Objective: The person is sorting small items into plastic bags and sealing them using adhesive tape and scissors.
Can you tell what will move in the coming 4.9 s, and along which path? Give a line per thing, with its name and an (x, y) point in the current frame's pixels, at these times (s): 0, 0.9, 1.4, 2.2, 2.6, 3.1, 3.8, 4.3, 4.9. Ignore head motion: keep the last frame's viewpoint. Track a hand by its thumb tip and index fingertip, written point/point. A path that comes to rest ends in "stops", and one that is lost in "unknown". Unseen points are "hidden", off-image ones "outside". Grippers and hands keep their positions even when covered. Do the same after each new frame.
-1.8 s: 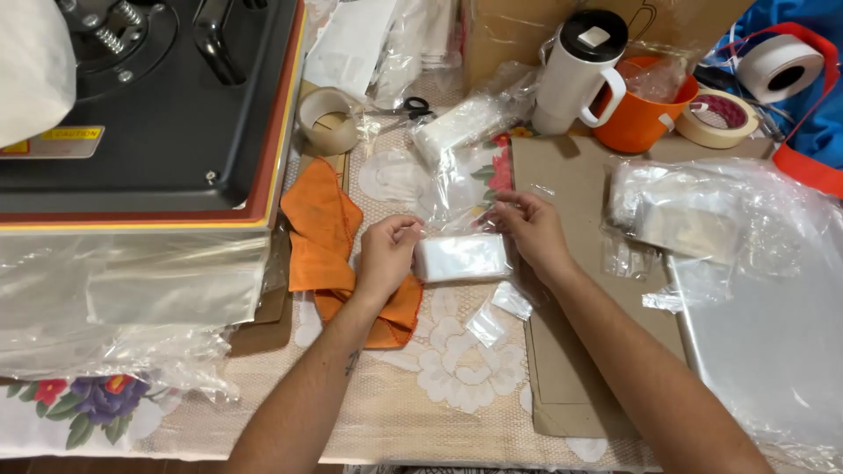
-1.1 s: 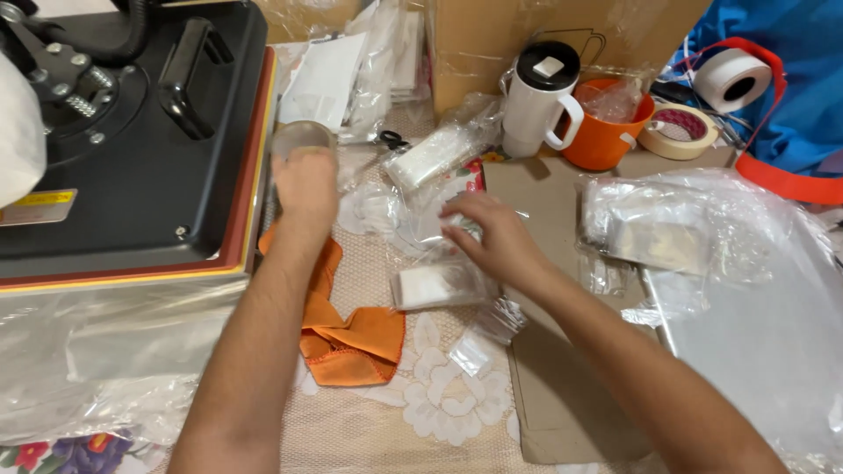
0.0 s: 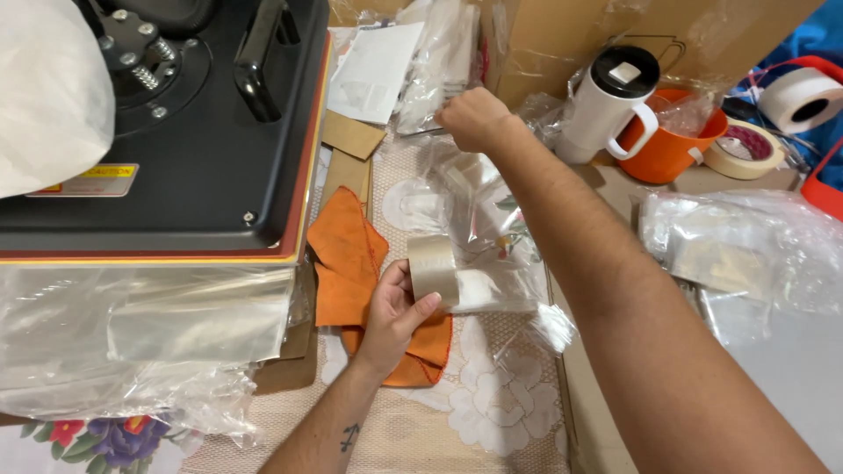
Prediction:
roll of clear packing tape: (432, 271) (411, 296) (411, 298) (552, 334) (565, 331) (565, 327) (560, 333) (549, 335) (555, 338)
black-handled scissors: (432, 130) (544, 335) (621, 275) (552, 420) (540, 420) (541, 424) (538, 427) (530, 423) (529, 429)
small clear plastic sleeves: (552, 327) (527, 364) (575, 338) (648, 298) stops
left hand: (439, 296)/(430, 268) (388, 271)/(393, 276) (385, 270)/(388, 281) (519, 364)/(483, 290) (527, 367)/(524, 331) (505, 342)/(500, 325) (507, 354)/(495, 325) (498, 344)/(490, 346) (505, 359)/(494, 339)
right hand: (459, 122)/(455, 129) (529, 380)/(555, 326) (632, 303)/(628, 292) (533, 384)/(534, 369) (541, 381)/(540, 366) (559, 379)/(543, 368) (535, 384)/(540, 371) (536, 388)/(536, 370) (541, 383)/(529, 370)

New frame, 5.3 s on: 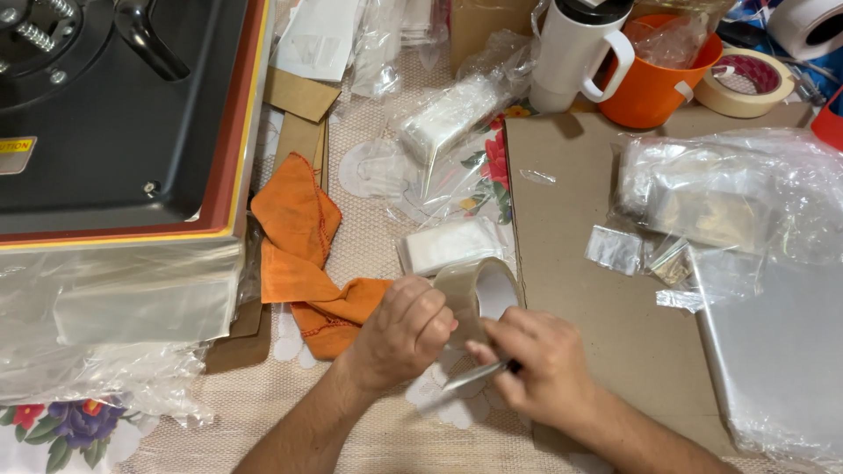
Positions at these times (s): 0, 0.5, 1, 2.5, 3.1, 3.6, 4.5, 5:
roll of clear packing tape: (477, 298) (482, 289) (493, 296) (489, 286) stops
black-handled scissors: (481, 373) (523, 316) (589, 318) (533, 287) (611, 314) (583, 269) (562, 265) (566, 262)
left hand: (447, 315)/(443, 323) (478, 301)/(468, 302) (488, 266)/(491, 268) (489, 238)/(479, 241) (504, 244)/(493, 248) (505, 233)/(495, 245) (498, 228)/(492, 241) (499, 229)/(491, 238)
right hand: (473, 347)/(482, 338) (485, 297)/(493, 310) (566, 376)/(555, 284) (485, 298)/(516, 294) (579, 364)/(590, 309) (590, 336)/(588, 278) (571, 323)/(557, 274) (579, 317)/(561, 269)

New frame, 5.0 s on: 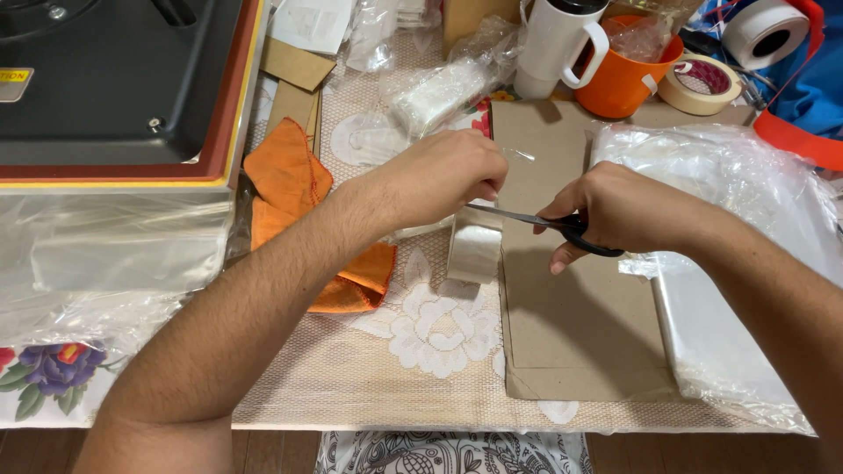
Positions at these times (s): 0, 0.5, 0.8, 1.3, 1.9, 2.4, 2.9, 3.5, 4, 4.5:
black-handled scissors: (547, 222) (535, 222) (527, 215) (564, 261) (585, 262) stops
left hand: (489, 190)/(481, 198) (481, 226)/(502, 147) (481, 226)/(488, 146) (483, 217)/(484, 143) (473, 214)/(465, 139) (472, 211)/(452, 128) (474, 218)/(443, 132) (490, 227)/(491, 150) (484, 224)/(463, 138) (480, 213)/(447, 125)
right hand: (555, 274)/(541, 234) (550, 260)/(550, 229) (549, 222)/(557, 211) (585, 302)/(579, 265) (493, 212)/(512, 212) (504, 213)/(511, 215) (503, 217)/(500, 214) (504, 225)/(505, 227) (506, 224)/(506, 225) (469, 270)/(475, 264)

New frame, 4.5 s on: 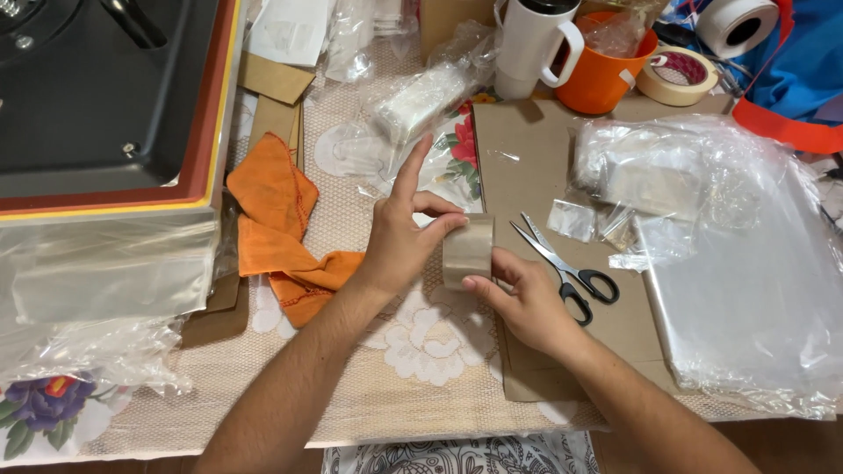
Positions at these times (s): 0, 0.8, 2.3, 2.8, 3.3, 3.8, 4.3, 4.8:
roll of clear packing tape: (468, 253) (318, 115) (331, 125) stops
black-handled scissors: (564, 269) (564, 269) (564, 269) (564, 269) (566, 267) (561, 269) (533, 334) (522, 319)
cut strip of clear tape: hidden (324, 216) (451, 290) (480, 282) (473, 266) (486, 252) (510, 265) (507, 259)
left hand: (466, 221)/(426, 135) (306, 285)/(305, 219) (369, 270)/(400, 257) (465, 292)/(457, 270) (472, 271)/(471, 259) (481, 266)/(479, 253) (498, 266)/(502, 254) (492, 254)/(491, 249)
right hand: (458, 279)/(464, 272) (312, 142)/(303, 112) (471, 296)/(476, 304) (500, 291)/(507, 300) (562, 290)/(580, 245) (586, 305)/(577, 265) (487, 382)/(503, 353) (471, 345)/(497, 336)

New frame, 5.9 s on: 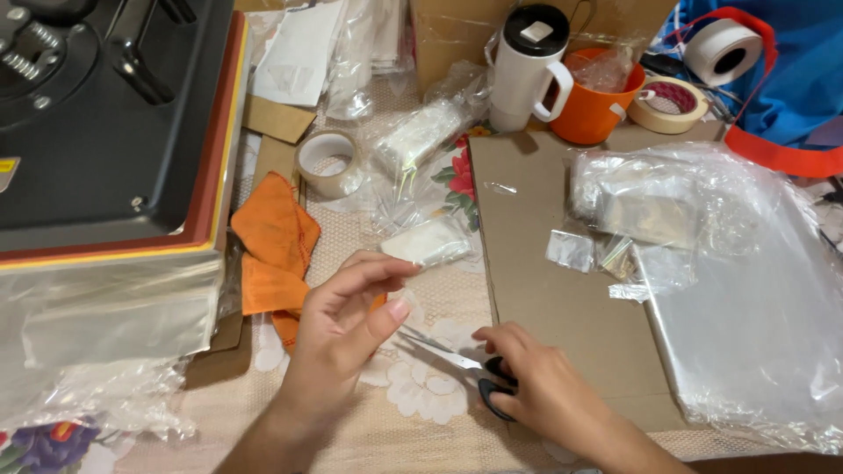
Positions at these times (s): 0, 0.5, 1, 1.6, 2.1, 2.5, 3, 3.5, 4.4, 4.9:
black-handled scissors: (468, 365) (451, 357) stops
clear bag with a stack of small sleeves: (425, 241) (425, 241) (425, 241) (425, 241) (417, 243) (426, 249) (433, 246) (435, 260) (424, 257) (431, 253)
cut strip of clear tape: (412, 292) (419, 324) (431, 303) (466, 218) hidden hidden hidden hidden hidden hidden
left hand: (405, 306)/(413, 269) (405, 333)/(422, 303) (406, 329)/(423, 298) (353, 264)/(321, 218) (367, 227)/(357, 221) (385, 224)/(380, 212) (398, 242)/(400, 224) (407, 256)/(411, 230) (380, 251)/(387, 240) (399, 266)/(415, 234)
right hand: (492, 396)/(474, 342) (459, 329)/(455, 290) (448, 300)/(443, 284) (465, 221)/(473, 215) (438, 192)/(464, 147) (459, 197)/(478, 144) (456, 247)/(489, 176) (466, 223)/(504, 178) (448, 287)/(479, 185) (464, 250)/(506, 184)

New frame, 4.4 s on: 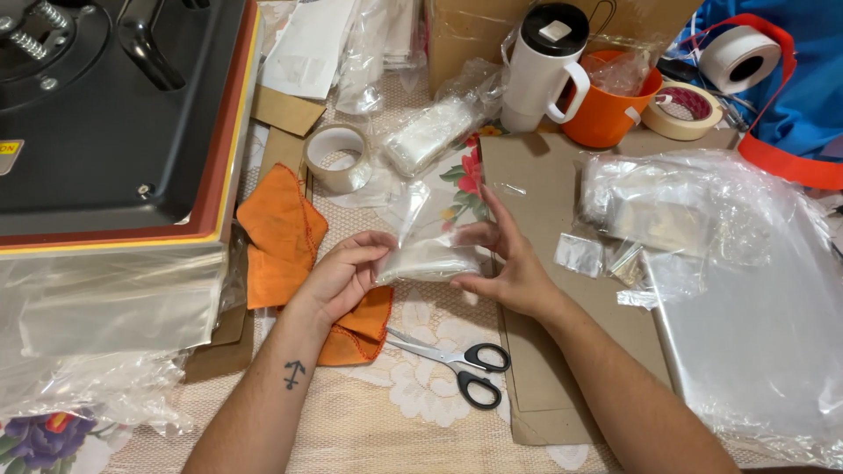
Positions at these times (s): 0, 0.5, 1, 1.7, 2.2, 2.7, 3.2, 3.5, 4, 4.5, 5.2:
clear bag with a stack of small sleeves: (432, 258) (440, 255) (434, 269) (442, 243) (423, 262) (435, 275) (432, 245) (437, 251) (432, 253) (448, 248) (432, 215)
left hand: (385, 250)/(392, 238) (406, 267)/(422, 234) (405, 249)/(412, 239) (375, 234)/(399, 227) (420, 266)/(411, 240) (418, 276)/(438, 237) (448, 292)/(430, 227) (426, 265)/(438, 234) (440, 280)/(391, 202) (393, 230)/(413, 227) (451, 84)/(389, 114)
right hand: (454, 289)/(490, 186) (472, 252)/(516, 186) (464, 250)/(489, 190) (460, 264)/(501, 189) (432, 292)/(456, 213) (458, 274)/(473, 222) (462, 254)/(491, 216) (459, 256)/(483, 221) (459, 257)/(486, 220) (455, 255)/(494, 203) (497, 188)/(553, 98)

